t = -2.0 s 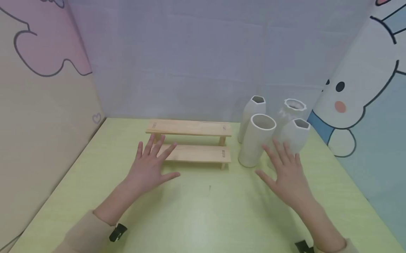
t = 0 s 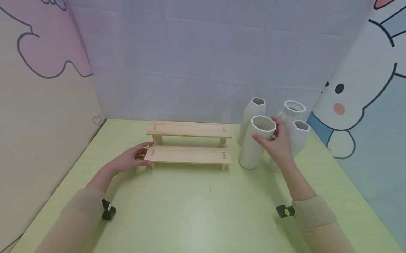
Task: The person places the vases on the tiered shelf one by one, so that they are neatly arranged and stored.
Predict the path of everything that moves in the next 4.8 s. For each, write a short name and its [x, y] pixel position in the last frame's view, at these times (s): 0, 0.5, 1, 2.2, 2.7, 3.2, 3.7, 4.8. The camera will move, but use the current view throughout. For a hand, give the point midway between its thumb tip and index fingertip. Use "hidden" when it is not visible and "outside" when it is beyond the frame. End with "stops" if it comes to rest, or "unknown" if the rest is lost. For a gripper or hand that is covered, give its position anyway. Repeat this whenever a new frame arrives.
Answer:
white cylindrical vase: [256, 142] [256, 142] [256, 136] [221, 119] [200, 119] [183, 121] [169, 127] [164, 131]
right hand: [263, 126] [261, 126] [262, 119] [223, 98] [200, 97] [181, 101] [166, 107] [161, 111]

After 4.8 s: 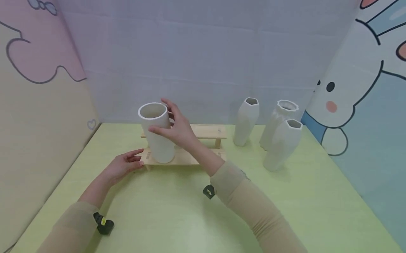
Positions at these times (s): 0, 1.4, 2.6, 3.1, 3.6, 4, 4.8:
white faceted vase: [283, 145] [283, 145] [283, 145] [283, 145] [281, 142] [281, 143] [276, 136]
right hand: [155, 114] [214, 119] [298, 123] [296, 125] [291, 128] [290, 128] unknown

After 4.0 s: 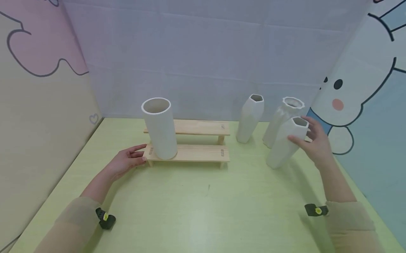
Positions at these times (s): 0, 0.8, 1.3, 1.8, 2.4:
white faceted vase: [287, 143] [284, 136] [282, 131] [273, 118] [252, 110]

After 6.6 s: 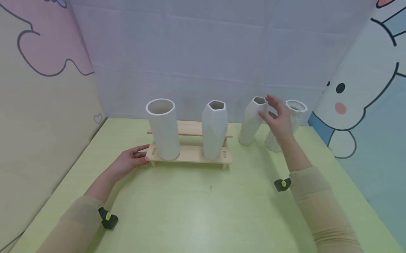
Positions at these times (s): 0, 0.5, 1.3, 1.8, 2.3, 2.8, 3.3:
white faceted vase: [252, 121] [252, 121] [252, 120] [253, 121] [251, 119] [248, 105] [242, 91]
right hand: [263, 103] [260, 104] [258, 104] [258, 104] [257, 102] [254, 85] [249, 69]

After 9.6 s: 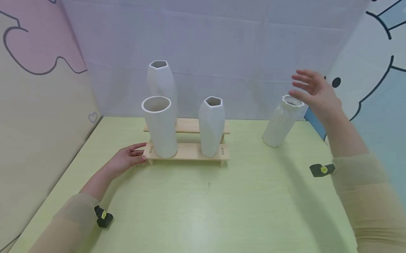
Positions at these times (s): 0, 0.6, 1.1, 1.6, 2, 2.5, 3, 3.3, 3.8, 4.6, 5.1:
white ribbed vase with scalloped rim: [282, 122] [282, 122] [282, 122] [281, 121] [281, 121] [281, 121] [281, 120] [280, 118] [278, 113] [272, 99] [264, 93]
right hand: [293, 81] [300, 95] [297, 102] [293, 101] [291, 99] [290, 99] [290, 98] [289, 95] [287, 88] [280, 72] [271, 66]

